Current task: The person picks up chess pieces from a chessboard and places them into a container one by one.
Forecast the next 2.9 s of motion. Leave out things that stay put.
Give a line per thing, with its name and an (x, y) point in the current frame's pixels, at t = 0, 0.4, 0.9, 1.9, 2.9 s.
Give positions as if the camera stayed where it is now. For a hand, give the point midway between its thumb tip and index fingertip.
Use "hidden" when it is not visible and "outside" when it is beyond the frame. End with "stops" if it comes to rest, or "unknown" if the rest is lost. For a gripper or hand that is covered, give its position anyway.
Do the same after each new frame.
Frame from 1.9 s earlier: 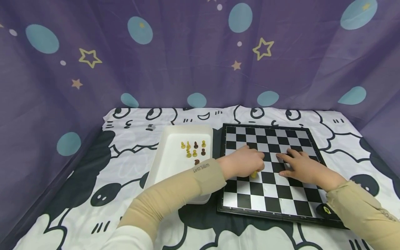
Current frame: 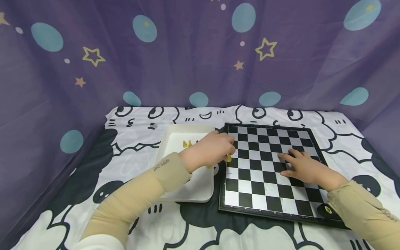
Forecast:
yellow chess piece: (229, 158) (208, 149) (192, 155) (191, 163) (191, 164)
left hand: (224, 160) (203, 152) (189, 158) (185, 165) (185, 166)

